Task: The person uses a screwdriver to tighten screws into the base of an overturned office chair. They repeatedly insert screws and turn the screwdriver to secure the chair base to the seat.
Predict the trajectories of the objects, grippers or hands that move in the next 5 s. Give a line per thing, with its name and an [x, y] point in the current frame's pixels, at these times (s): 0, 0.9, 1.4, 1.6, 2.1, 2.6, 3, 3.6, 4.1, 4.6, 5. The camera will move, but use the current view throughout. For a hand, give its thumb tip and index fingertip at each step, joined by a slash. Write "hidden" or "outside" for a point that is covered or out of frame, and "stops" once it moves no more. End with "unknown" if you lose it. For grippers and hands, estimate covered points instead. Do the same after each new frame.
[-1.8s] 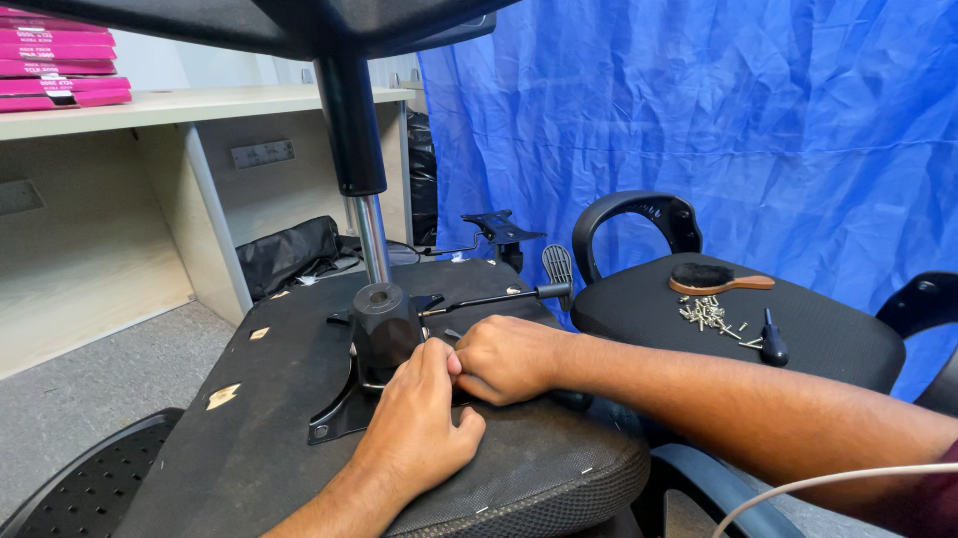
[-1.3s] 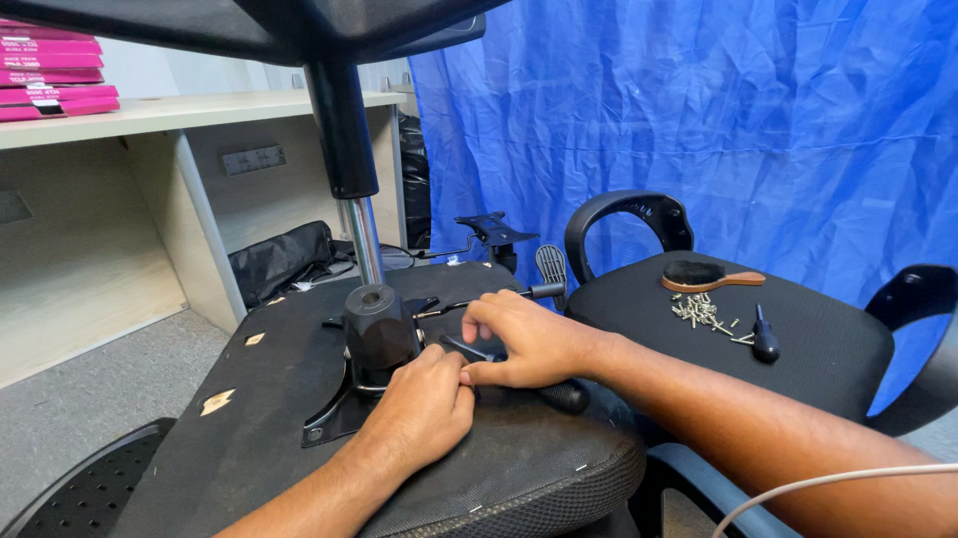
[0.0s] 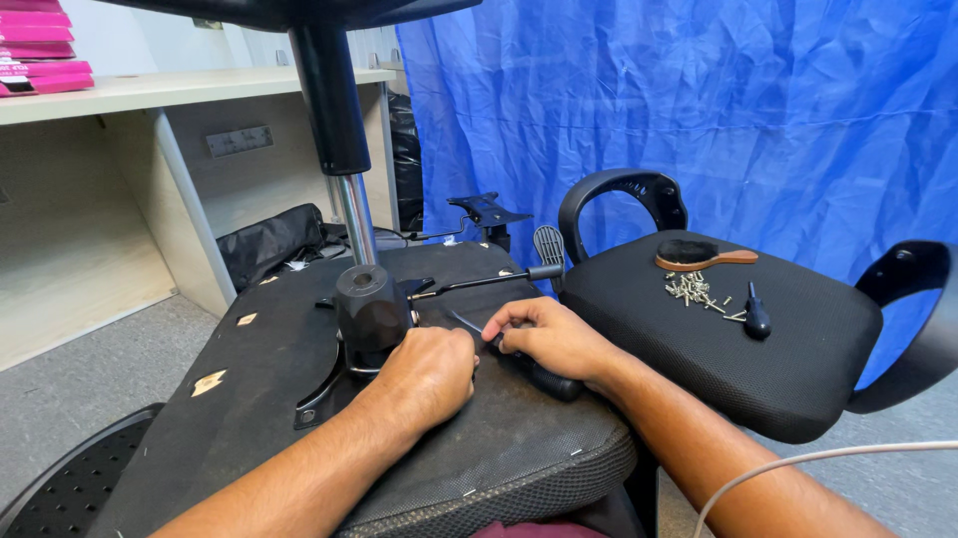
black-handled flathead screwdriver: [516, 356] [516, 356] [516, 356] [516, 356] [516, 356] [501, 356] [495, 369] [489, 383] [480, 392] [480, 392] [465, 412]
left hand: [474, 363]/[456, 362] [457, 381]/[448, 375] [461, 384]/[449, 377] [472, 373]/[449, 357] [452, 360]/[457, 354] [447, 378]/[439, 367] [461, 372]/[444, 373] [461, 374]/[462, 353] [462, 366]/[440, 366] [465, 359]/[422, 398] [422, 460]/[413, 424]
right hand: [503, 348]/[489, 343] [504, 347]/[490, 343] [507, 345]/[494, 345] [510, 345]/[496, 345] [514, 342]/[499, 341] [515, 356]/[482, 354] [515, 380]/[486, 355] [526, 381]/[492, 364] [467, 359]/[467, 357] [449, 380]/[459, 365] [447, 385]/[467, 366]

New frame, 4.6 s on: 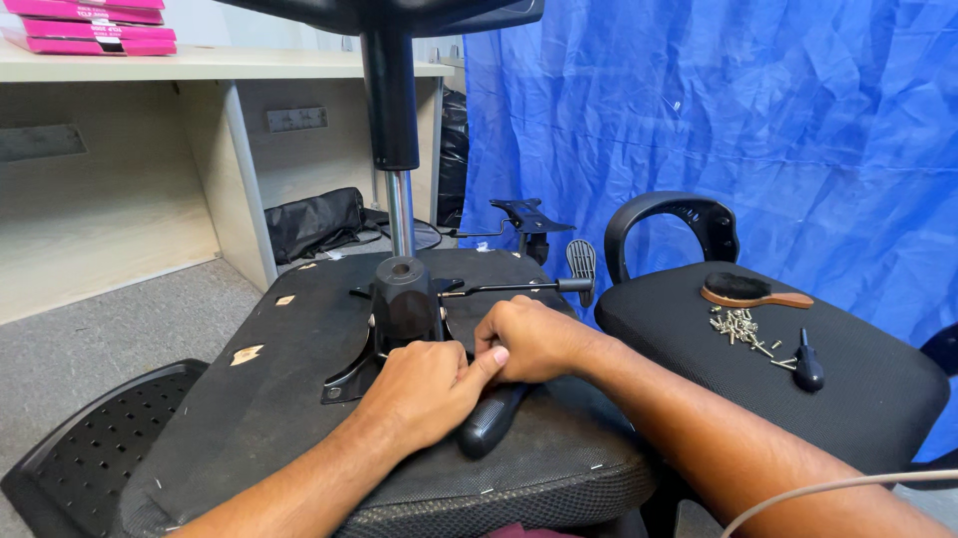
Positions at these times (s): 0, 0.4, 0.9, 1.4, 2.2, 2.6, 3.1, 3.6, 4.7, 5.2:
black-handled flathead screwdriver: [506, 398] [495, 410] [430, 387] stops
left hand: [499, 359]/[452, 391] [449, 450]/[443, 414] [391, 316]/[333, 255] [449, 318]/[423, 282] [446, 325]/[421, 292] [443, 327]/[412, 294] [444, 327]/[412, 289] [444, 327]/[412, 286] [441, 331]/[414, 291] [442, 329]/[413, 296]
right hand: [480, 377]/[491, 364] [478, 381]/[498, 366] [502, 367]/[494, 366] [482, 370]/[506, 362] [489, 369]/[490, 365] [473, 375]/[504, 368] stops

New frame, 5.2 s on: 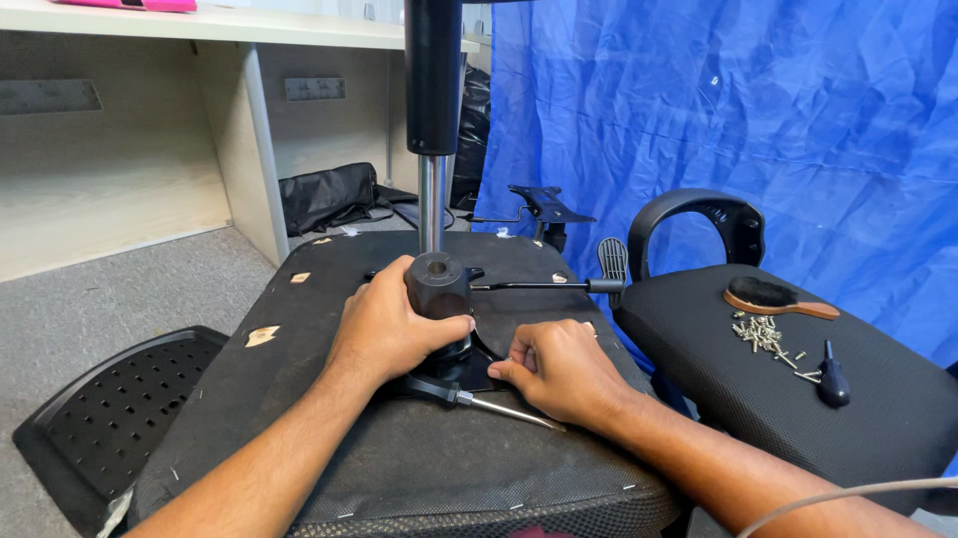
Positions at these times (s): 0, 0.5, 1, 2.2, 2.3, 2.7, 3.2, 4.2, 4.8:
left hand: [465, 325]/[435, 288] [464, 324]/[436, 285] [467, 322]/[437, 282] [470, 322]/[440, 282] [468, 322]/[440, 278] [468, 321]/[440, 277] [468, 325]/[438, 285] [457, 328]/[442, 283] [455, 295]/[442, 268]
right hand: [493, 375]/[525, 373] [514, 369]/[510, 367] [498, 369]/[529, 371] [512, 382]/[533, 369] [508, 374]/[529, 363] [500, 374]/[519, 360] [509, 376]/[520, 367] [549, 380]/[512, 362] [527, 429]/[530, 392]

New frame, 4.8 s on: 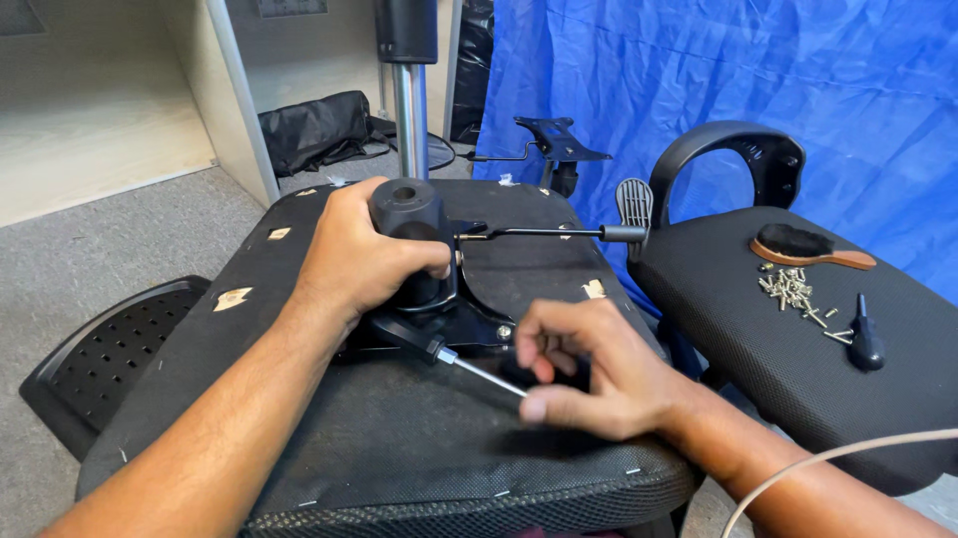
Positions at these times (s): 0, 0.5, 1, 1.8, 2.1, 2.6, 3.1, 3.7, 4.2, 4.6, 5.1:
black-handled flathead screwdriver: [440, 353] [530, 387] [620, 272] [660, 338] [659, 377] [634, 389] [619, 359] [605, 390] [601, 395] [622, 356] [601, 314]
left hand: [446, 254]/[430, 221] [435, 263]/[421, 230] [444, 258]/[421, 228] [460, 257]/[419, 222] [499, 345]/[503, 304] [507, 323]/[501, 321] [507, 325]/[507, 313] [498, 316]/[510, 306] [501, 315]/[508, 309] stops
right hand: [529, 412]/[534, 369] [625, 414]/[605, 404] [661, 209]/[621, 231] [679, 376]/[656, 320] [702, 414]/[667, 368] [673, 426]/[635, 373] [686, 383]/[614, 337] [653, 432]/[598, 382] [657, 453]/[602, 381] [685, 382]/[617, 329] [644, 306]/[592, 292]

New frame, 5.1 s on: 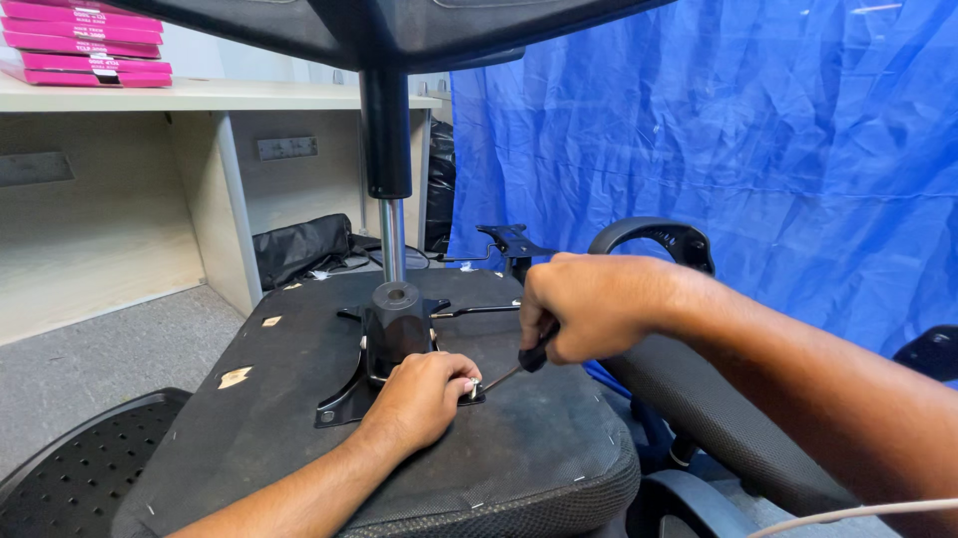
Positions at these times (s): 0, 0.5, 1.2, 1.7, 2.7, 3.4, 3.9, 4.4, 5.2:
black-handled flathead screwdriver: [531, 359] [540, 406] [542, 440] [501, 349] [491, 370] [488, 425] stops
silver screw: [473, 389] [469, 388] [469, 380] [478, 380] [475, 392] [467, 400] [457, 400] [461, 396] hidden
left hand: [472, 380]/[474, 378] [469, 378]/[471, 375] [462, 375]/[467, 372] [477, 387]/[472, 379] [473, 394]/[472, 390] [464, 406]/[466, 398] [450, 412]/[454, 375] [463, 418]/[454, 376] [530, 447]/[447, 344]
right hand: [562, 351]/[528, 346] [577, 422]/[539, 398] [567, 481]/[543, 433] [507, 373]/[504, 335] [503, 406]/[503, 364] [456, 434]/[469, 382] [463, 417]/[482, 399] [474, 407]/[474, 395] [476, 403]/[478, 382]

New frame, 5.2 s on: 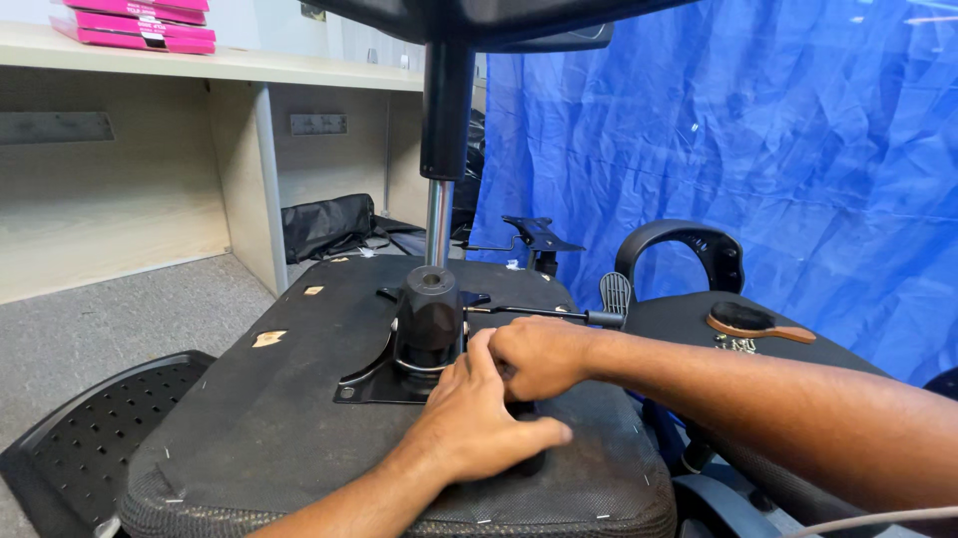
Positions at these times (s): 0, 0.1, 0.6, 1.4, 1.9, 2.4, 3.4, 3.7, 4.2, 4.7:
black-handled flathead screwdriver: [524, 409] [526, 418] [415, 419] [415, 422] [393, 415] stops
left hand: [560, 435]/[479, 327] [558, 453]/[478, 330] [358, 410]/[397, 389] [461, 450]/[445, 412] [488, 387]/[479, 371] [488, 377]/[490, 380] [486, 406]/[458, 402] [498, 391]/[476, 394] [496, 400]/[474, 394] [471, 396]/[469, 386]
right hand: [502, 388]/[504, 368] [503, 383]/[503, 368] [491, 400]/[515, 393] [473, 398]/[501, 394] [497, 392]/[492, 384] [507, 393]/[509, 391] [515, 391]/[516, 387] stops

